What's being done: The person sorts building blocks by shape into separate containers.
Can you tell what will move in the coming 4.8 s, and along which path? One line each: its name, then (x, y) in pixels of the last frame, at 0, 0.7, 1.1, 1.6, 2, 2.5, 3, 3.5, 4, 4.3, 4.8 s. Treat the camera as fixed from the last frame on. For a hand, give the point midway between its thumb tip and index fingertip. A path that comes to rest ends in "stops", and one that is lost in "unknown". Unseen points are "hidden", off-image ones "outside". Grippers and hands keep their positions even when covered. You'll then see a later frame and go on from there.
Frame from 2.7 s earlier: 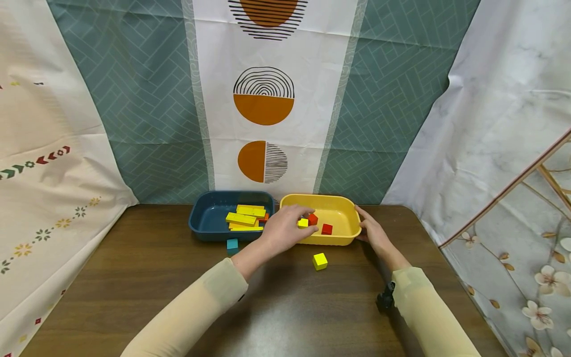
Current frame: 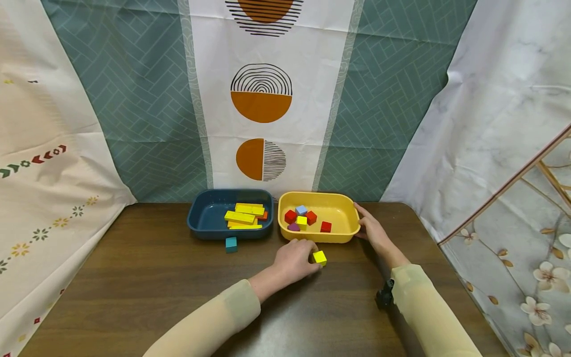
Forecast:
yellow cube block: (319, 259) (319, 258) (320, 258) (321, 255) (322, 251) (324, 246) (324, 237) (318, 225) (313, 218) (314, 218) (314, 212)
left hand: (316, 262) (315, 261) (316, 260) (317, 258) (317, 254) (319, 249) (319, 239) (314, 228) (308, 222) (309, 221) (310, 216)

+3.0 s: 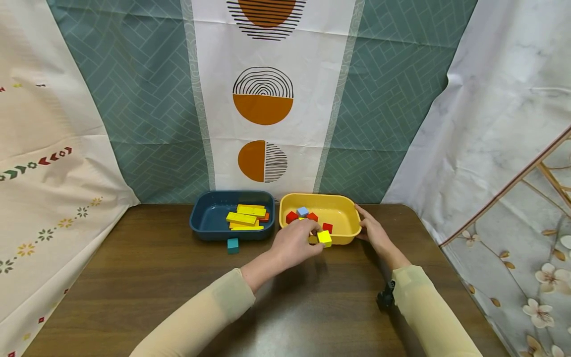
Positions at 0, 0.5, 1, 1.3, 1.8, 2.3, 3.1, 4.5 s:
yellow cube block: (325, 238) (319, 226) (314, 219) (315, 219) (316, 213) (314, 215) (317, 231) (317, 231)
left hand: (320, 240) (315, 229) (309, 223) (310, 222) (311, 217) (310, 214) (312, 213) (295, 223)

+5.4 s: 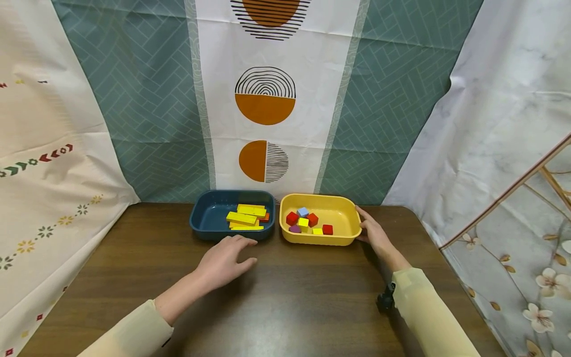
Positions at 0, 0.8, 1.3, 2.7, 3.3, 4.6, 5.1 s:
teal cube block: (233, 244) (233, 244) (232, 244) (260, 261) (267, 267) stops
left hand: (253, 253) (234, 264) (236, 263) (261, 282) (266, 264) stops

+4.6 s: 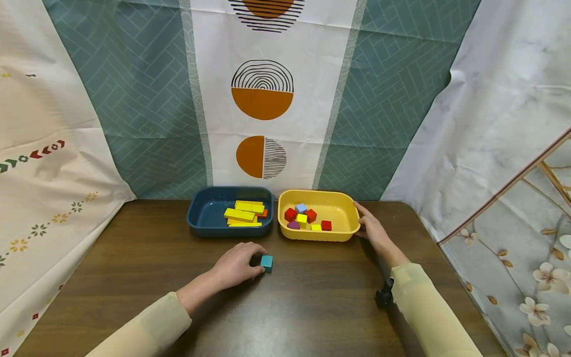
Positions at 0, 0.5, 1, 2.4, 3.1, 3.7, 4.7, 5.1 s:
teal cube block: (267, 263) (267, 262) (270, 255) (291, 220) (304, 206) (307, 203) (308, 210) (300, 227)
left hand: (262, 263) (263, 263) (266, 257) (288, 224) (301, 210) (304, 206) (305, 214) (306, 211)

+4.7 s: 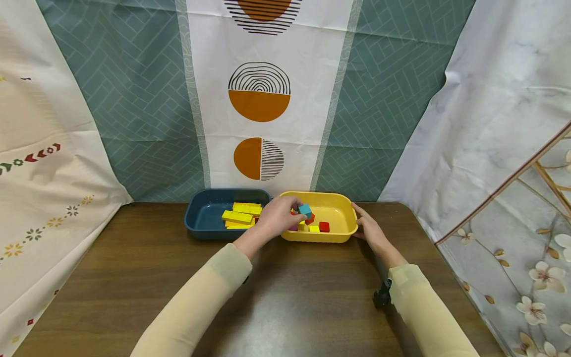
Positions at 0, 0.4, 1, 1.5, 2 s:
teal cube block: (305, 211) (298, 228) stops
left hand: (303, 215) (303, 212) (300, 212) (293, 216) (272, 221)

